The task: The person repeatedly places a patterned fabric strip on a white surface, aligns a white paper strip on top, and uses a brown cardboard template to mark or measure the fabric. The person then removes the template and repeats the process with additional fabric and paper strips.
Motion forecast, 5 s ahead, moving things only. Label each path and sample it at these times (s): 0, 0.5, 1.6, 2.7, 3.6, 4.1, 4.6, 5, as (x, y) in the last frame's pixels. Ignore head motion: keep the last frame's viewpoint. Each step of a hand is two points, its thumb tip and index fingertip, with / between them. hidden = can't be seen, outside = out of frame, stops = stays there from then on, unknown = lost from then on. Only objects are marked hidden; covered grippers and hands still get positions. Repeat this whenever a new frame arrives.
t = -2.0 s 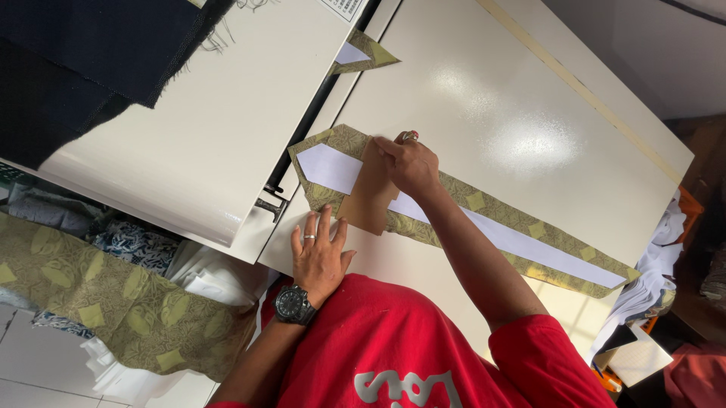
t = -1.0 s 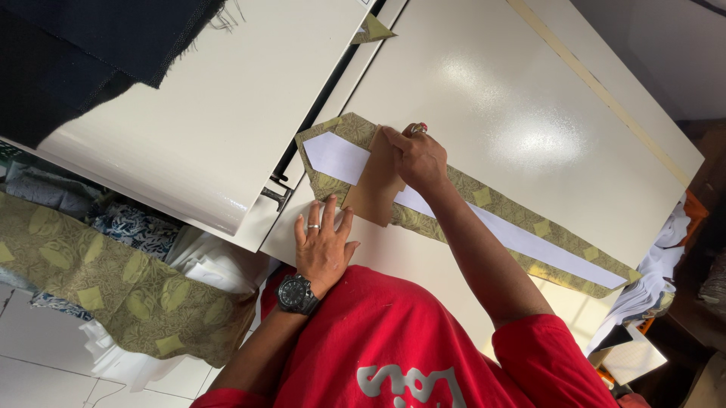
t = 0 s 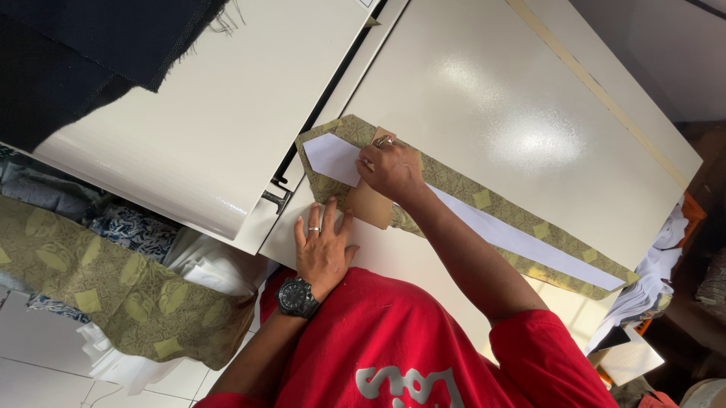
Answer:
brown cardboard template: (373, 193) (375, 190) (374, 190) (379, 181) (418, 202) (478, 238) (571, 267) (584, 275)
left hand: (354, 247)/(348, 212) (355, 247)/(349, 212) (356, 246)/(349, 212) (357, 245)/(349, 209) (392, 245)/(371, 202) (476, 250)/(475, 250) (567, 300)/(582, 271) (573, 302)/(599, 277)
right hand: (361, 160)/(366, 159) (366, 149)/(368, 152) (357, 172)/(362, 165) (387, 153)/(397, 128) (432, 165)/(439, 160) (492, 278)/(482, 271) (572, 294)/(566, 289) (577, 296)/(571, 296)

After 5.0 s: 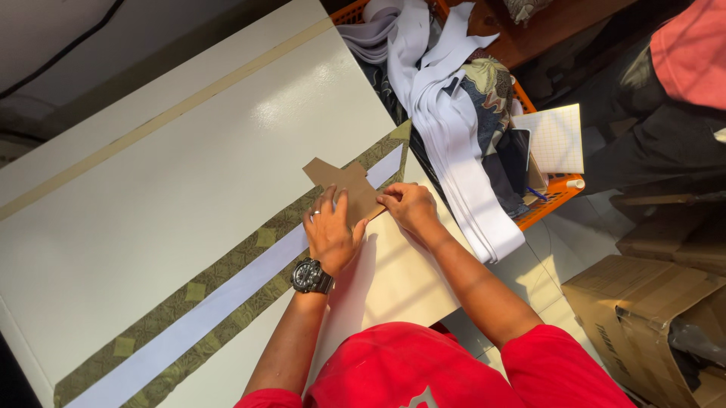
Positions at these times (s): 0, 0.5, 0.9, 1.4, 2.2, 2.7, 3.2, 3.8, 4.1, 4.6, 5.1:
brown cardboard template: (351, 189) (348, 185) (348, 183) (346, 183) (341, 181) (340, 184) (368, 301) (336, 323) stops
olive patterned fabric strip: (252, 277) (252, 277) (252, 277) (252, 277) (252, 277) (252, 277) (245, 293) (211, 258) (196, 234) (178, 234) (126, 247)
white pointed paper strip: (252, 277) (252, 277) (252, 277) (252, 277) (252, 277) (252, 277) (241, 297) (208, 260) (192, 236) (176, 236) (123, 248)
left hand: (365, 222)/(343, 189) (377, 209)/(358, 178) (374, 206)/(359, 177) (375, 206)/(359, 176) (373, 208)/(355, 177) (370, 202)/(355, 173) (174, 353)/(135, 365) (101, 342)/(62, 354) (76, 317)/(40, 328) (64, 316)/(16, 330) outside
right hand: (380, 198)/(386, 196) (380, 198)/(386, 198) (381, 196)/(389, 198) (382, 195)/(392, 198) (383, 195)/(389, 197) (379, 201)/(387, 204) (390, 253)/(394, 251) (306, 214)/(312, 192) (289, 194)/(298, 175) (278, 206)/(285, 178) (268, 247)/(271, 220)

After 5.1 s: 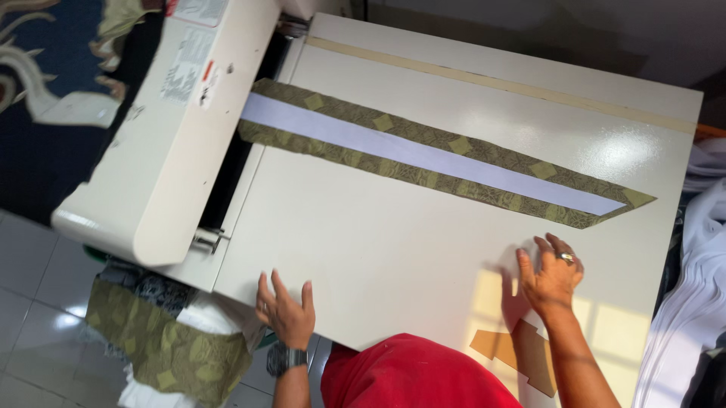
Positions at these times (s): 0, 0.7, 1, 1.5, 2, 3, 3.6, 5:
olive patterned fabric strip: (165, 343) (165, 343) (165, 343) outside outside (259, 388) outside (478, 281)
left hand: (309, 284)/(273, 271) outside outside outside outside outside (250, 392)/(262, 382) (344, 262)/(314, 229)
right hand: (520, 254)/(537, 240) (420, 316)/(427, 295) (369, 340)/(369, 320) (315, 404)/(310, 386) outside (282, 242)/(284, 205) outside/(657, 367) (706, 349)/outside

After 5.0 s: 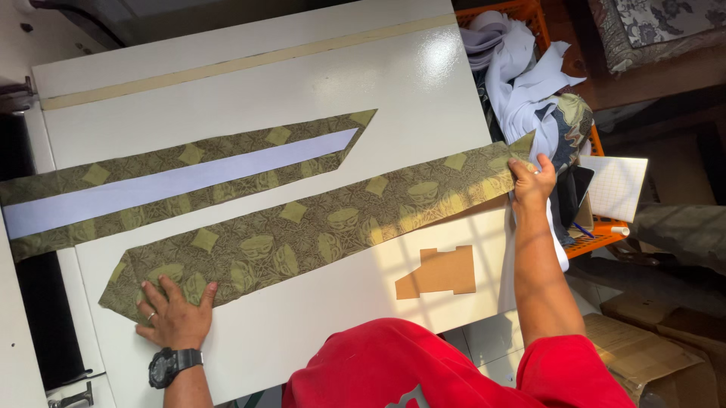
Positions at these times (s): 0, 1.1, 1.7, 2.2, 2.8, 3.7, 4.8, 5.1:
white pointed paper strip: hidden hidden (532, 184) (588, 182) (494, 180) (374, 258) (314, 236) (315, 237)
left hand: (215, 284)/(162, 275) (192, 289)/(155, 278) (222, 295)/(179, 283) (237, 293)/(201, 278) (440, 291)/(418, 221) (156, 345)/(151, 337) (102, 314)/(85, 325) (102, 315)/(86, 324)
right hand: (512, 159)/(537, 149) (519, 158)/(542, 147) (538, 187)/(549, 182) (609, 172)/(599, 171) (428, 250)/(431, 210) (553, 174)/(542, 170) (453, 191)/(455, 196) (451, 191)/(452, 196)

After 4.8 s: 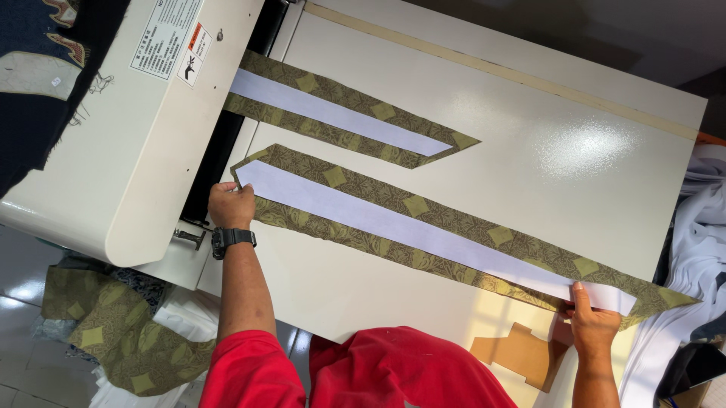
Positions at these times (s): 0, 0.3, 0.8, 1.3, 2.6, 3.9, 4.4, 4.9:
brown cardboard template: (520, 355) (520, 355) (520, 355) (520, 355) (520, 355) (351, 218) (323, 187) (324, 190)
white pointed paper strip: (431, 238) (432, 239) (433, 239) (421, 227) (434, 213) stops
left hand: (249, 187)/(234, 187) (248, 188)/(235, 186) (310, 199)/(281, 183) (312, 196)/(279, 182) (328, 181)/(295, 164) (319, 240)/(324, 240) (283, 204)/(273, 192) (290, 204)/(282, 193)
right hand: (579, 285)/(576, 290) (578, 284)/(575, 288) (581, 286)/(576, 292) (633, 291)/(629, 299) (639, 321)/(636, 322) (361, 218)/(367, 207) (336, 183)/(343, 174) (327, 187)/(336, 174)

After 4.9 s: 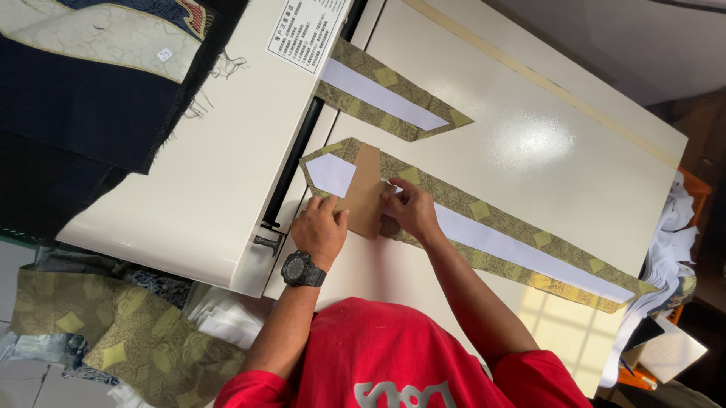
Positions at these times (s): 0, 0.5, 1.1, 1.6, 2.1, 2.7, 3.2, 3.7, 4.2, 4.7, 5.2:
left hand: (345, 212)/(335, 198) (343, 213)/(333, 196) (347, 221)/(334, 199) (347, 219)/(336, 199) (346, 218)/(340, 203) (345, 218)/(339, 202) (344, 217)/(339, 203) (344, 217)/(339, 202) (342, 218)/(339, 202) (342, 219)/(340, 204) (354, 238)/(338, 206)
right hand: (385, 196)/(391, 182) (383, 195)/(388, 182) (386, 191)/(391, 179) (387, 190)/(390, 178) (375, 171)/(369, 167) (372, 150)/(367, 146) (368, 149)/(365, 142) (366, 151)/(375, 139) (364, 151)/(372, 146) (375, 149)/(379, 141) (375, 145)/(373, 140)

